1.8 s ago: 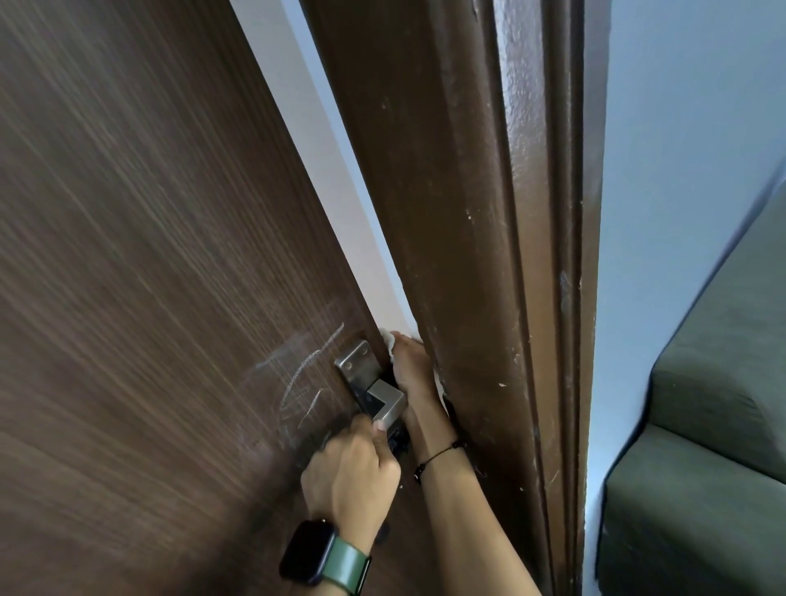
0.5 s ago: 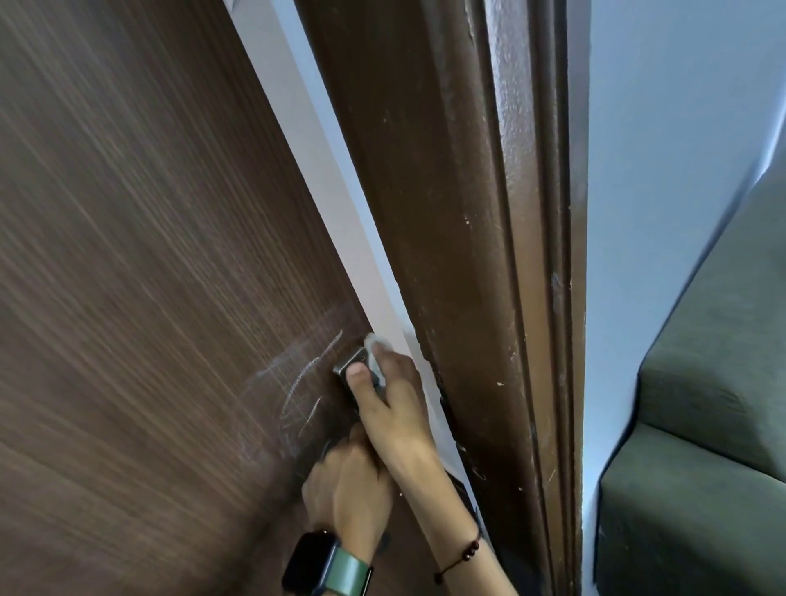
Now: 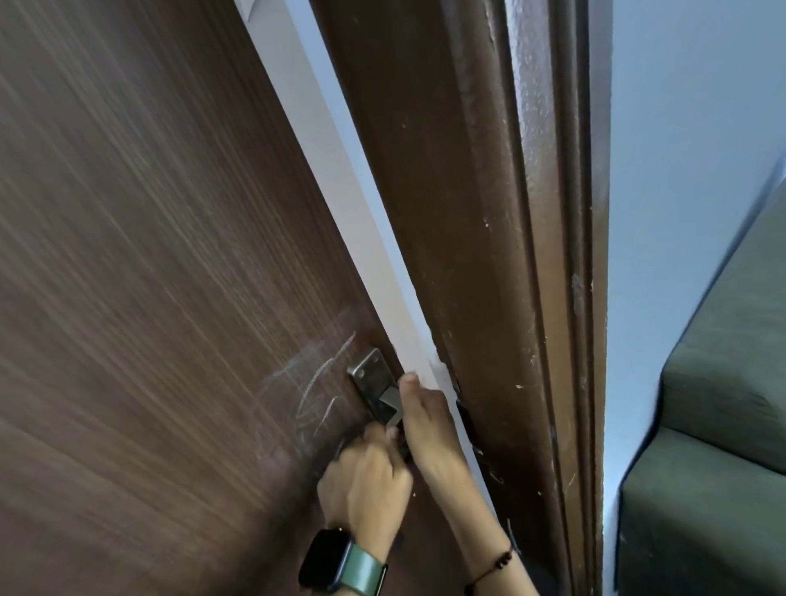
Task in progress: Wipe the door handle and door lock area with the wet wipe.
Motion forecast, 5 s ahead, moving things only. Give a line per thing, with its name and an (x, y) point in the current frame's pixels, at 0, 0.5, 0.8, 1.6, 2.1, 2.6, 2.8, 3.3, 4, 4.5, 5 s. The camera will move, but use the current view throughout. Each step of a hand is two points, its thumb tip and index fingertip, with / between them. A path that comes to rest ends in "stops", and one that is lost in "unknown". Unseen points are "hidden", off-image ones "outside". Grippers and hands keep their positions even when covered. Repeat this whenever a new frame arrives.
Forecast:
white wet wipe: (398, 365) (407, 379) (425, 399) (495, 470) (490, 469) (528, 489) (495, 433) (450, 382) (407, 392) (413, 378) (424, 375)
brown wooden door with lever handle: (182, 326) (202, 329) (216, 339) (223, 534) outside hidden hidden hidden hidden hidden hidden
left hand: (391, 429)/(385, 443) (393, 434)/(389, 445) (401, 439)/(396, 453) (468, 509)/(453, 515) (476, 517)/(469, 510) (468, 488)/(440, 474) (477, 469)/(473, 429) (387, 460)/(387, 425) (346, 482)/(362, 448) (323, 534)/(339, 500) (300, 583)/(309, 555)
right hand: (407, 369)/(384, 407) (425, 366)/(382, 383) (439, 404)/(403, 398) (459, 492)/(457, 517) (470, 503)/(462, 519) (509, 491)/(513, 506) (495, 436)/(475, 443) (467, 395)/(460, 390) (414, 428)/(403, 405) (422, 467)/(397, 409) (436, 415)/(429, 365)

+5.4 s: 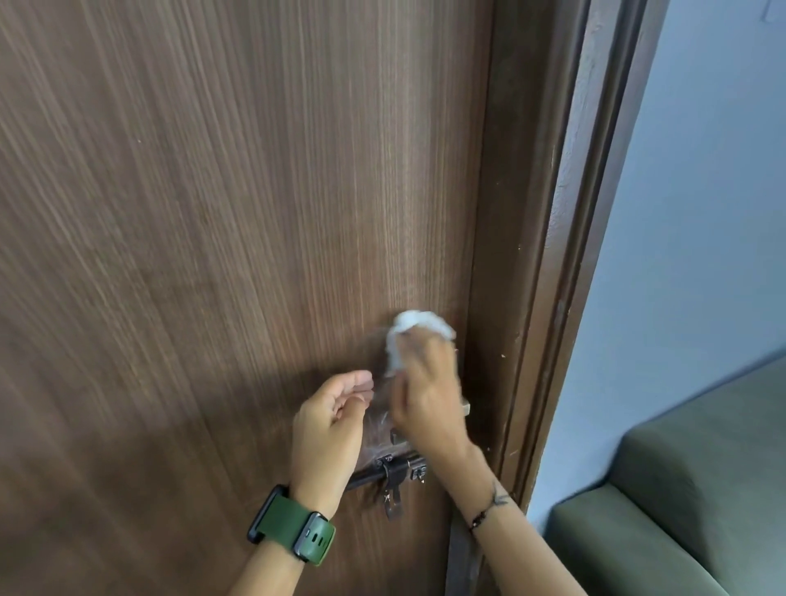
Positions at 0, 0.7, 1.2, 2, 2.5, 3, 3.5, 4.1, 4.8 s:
white wet wipe: (415, 327) (390, 335) (407, 331) (378, 335) (367, 344) (371, 360) (372, 385) (404, 359) (408, 378)
left hand: (359, 397)/(381, 374) (354, 393)/(378, 372) (330, 406)/(352, 382) (326, 428)/(348, 402) (321, 432)/(345, 405) (312, 435)/(334, 410) (309, 442)/(332, 418) (320, 438)/(343, 414) (312, 442)/(334, 422)
right hand: (401, 361)/(399, 333) (378, 370)/(376, 344) (394, 362)/(391, 340) (364, 363)/(362, 346) (363, 374)/(356, 355) (375, 377)/(365, 373) (369, 415)/(360, 402) (410, 383)/(400, 374) (408, 397)/(405, 403)

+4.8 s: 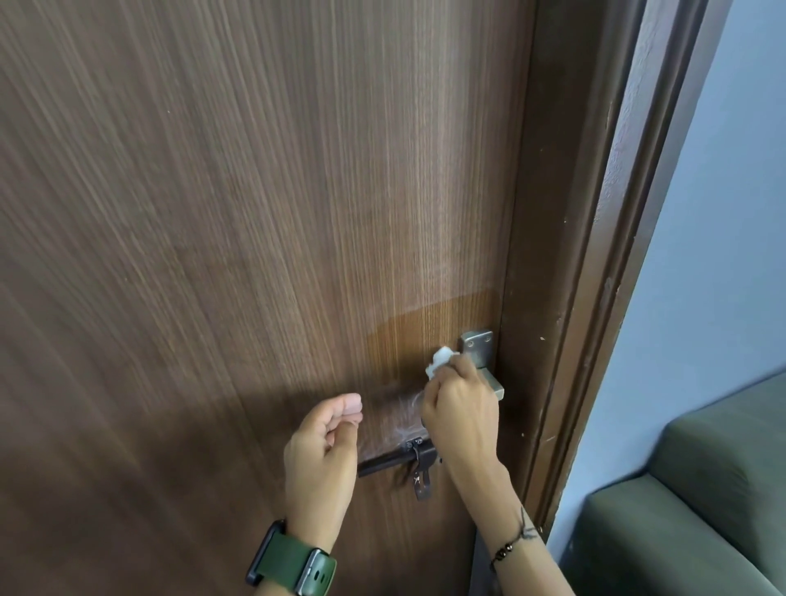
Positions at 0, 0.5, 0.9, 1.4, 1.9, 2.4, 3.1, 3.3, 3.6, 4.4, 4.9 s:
white wet wipe: (440, 360) (392, 387) (402, 402) (412, 378) (410, 415) (447, 371) (446, 421) (453, 409) (453, 395) (424, 425) (403, 407)
left hand: (344, 422)/(367, 402) (339, 433)/(360, 408) (344, 426)/(365, 400) (353, 430)/(370, 405) (353, 454)/(369, 426) (349, 468)/(363, 438) (366, 460)/(382, 436) (378, 461)/(394, 439) (365, 469)/(384, 444) (358, 471)/(375, 447) (363, 461)/(378, 438)
right hand: (440, 380)/(437, 386) (347, 428)/(384, 389) (378, 442)/(383, 406) (381, 427)/(392, 389) (382, 465)/(402, 422) (405, 416)/(436, 383) (431, 449)/(439, 411) (448, 413)/(454, 395) (448, 402)/(457, 396) (430, 434)/(434, 417) (398, 436)/(404, 402)

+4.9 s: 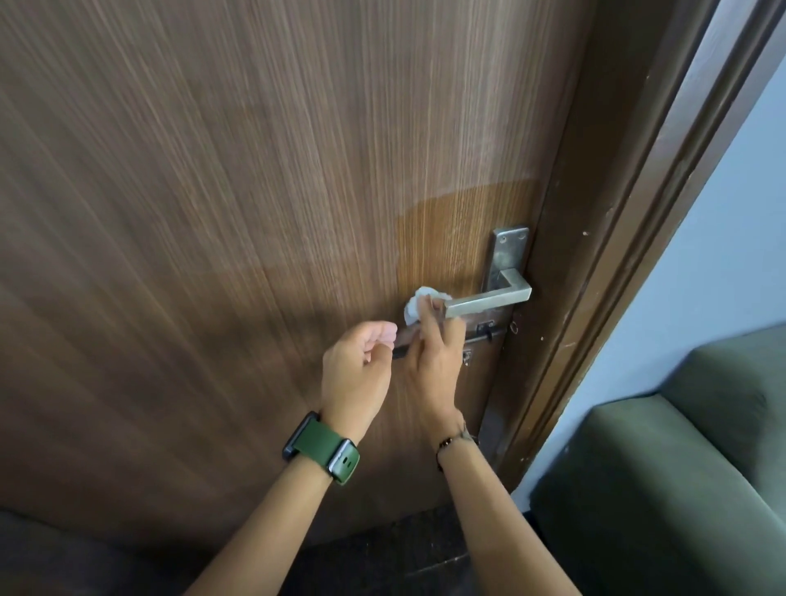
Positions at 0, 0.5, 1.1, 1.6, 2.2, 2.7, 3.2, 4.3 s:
white wet wipe: (424, 302) (412, 339) (477, 327) (490, 323) (452, 326) (471, 319) (492, 319) (465, 325)
left hand: (382, 342)/(398, 323) (381, 348)/(395, 331) (374, 357)/(392, 337) (403, 354)/(422, 336) (472, 360)/(483, 348) (448, 362)/(462, 346) (422, 362)/(440, 346) (392, 370)/(409, 353)
right hand: (416, 330)/(426, 296) (416, 370)/(411, 344) (491, 329)/(485, 319) (490, 339)/(487, 330) (430, 370)/(438, 332) (448, 342)/(450, 321) (486, 342)/(495, 314) (465, 356)/(467, 339)

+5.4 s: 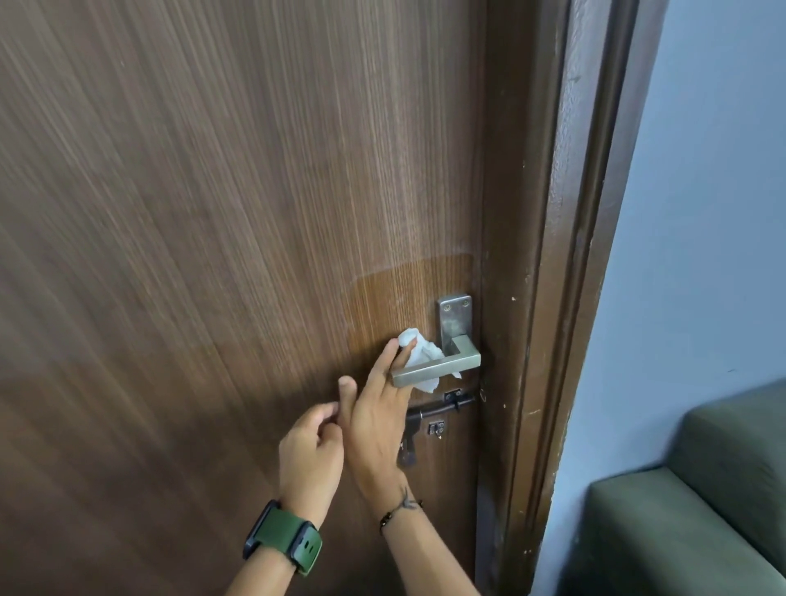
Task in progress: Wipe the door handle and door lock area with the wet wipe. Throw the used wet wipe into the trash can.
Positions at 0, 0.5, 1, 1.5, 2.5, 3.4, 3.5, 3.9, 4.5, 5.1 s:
white wet wipe: (422, 354) (424, 309) (426, 284) (466, 276) (379, 358) (441, 389) (394, 396) (379, 351) (418, 303) (254, 375)
left hand: (328, 423)/(343, 398) (338, 352)/(360, 339) (337, 354)/(357, 338) (302, 379)/(321, 357) (306, 400)/(328, 376) (318, 414)/(338, 393) (318, 415)/(339, 393) (321, 400)/(342, 382) (322, 385)/(344, 365) (222, 391)/(239, 359)
right hand: (345, 373)/(395, 342) (351, 318)/(396, 287) (379, 322)/(404, 276) (446, 315)/(453, 282) (346, 413)/(360, 399) (428, 421)/(431, 389) (401, 425)/(395, 390) (344, 402)/(355, 349) (420, 332)/(413, 316) (271, 366)/(254, 346)

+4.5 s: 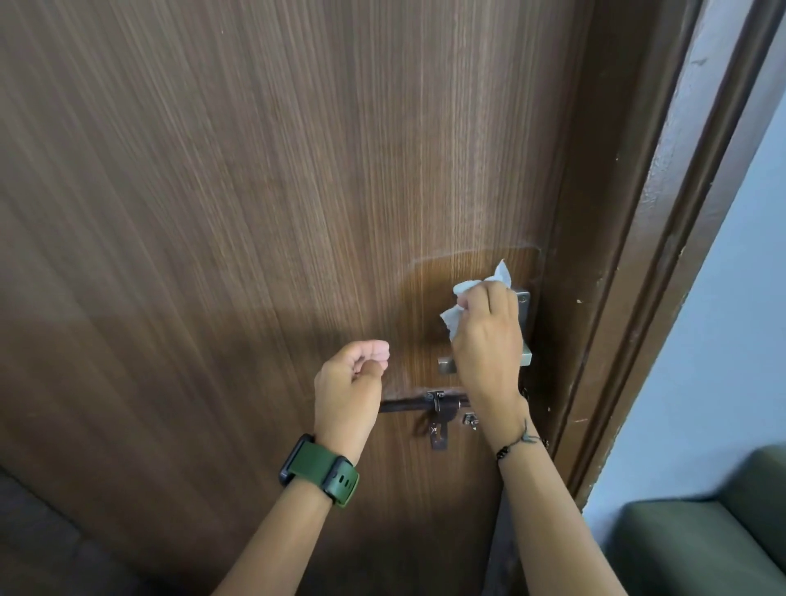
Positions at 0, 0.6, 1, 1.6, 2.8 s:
white wet wipe: (473, 292) (311, 343) outside outside outside
left hand: (370, 362)/(394, 345) (280, 353)/(298, 326) outside outside outside
right hand: (472, 322)/(467, 305) (326, 337)/(313, 316) outside outside outside

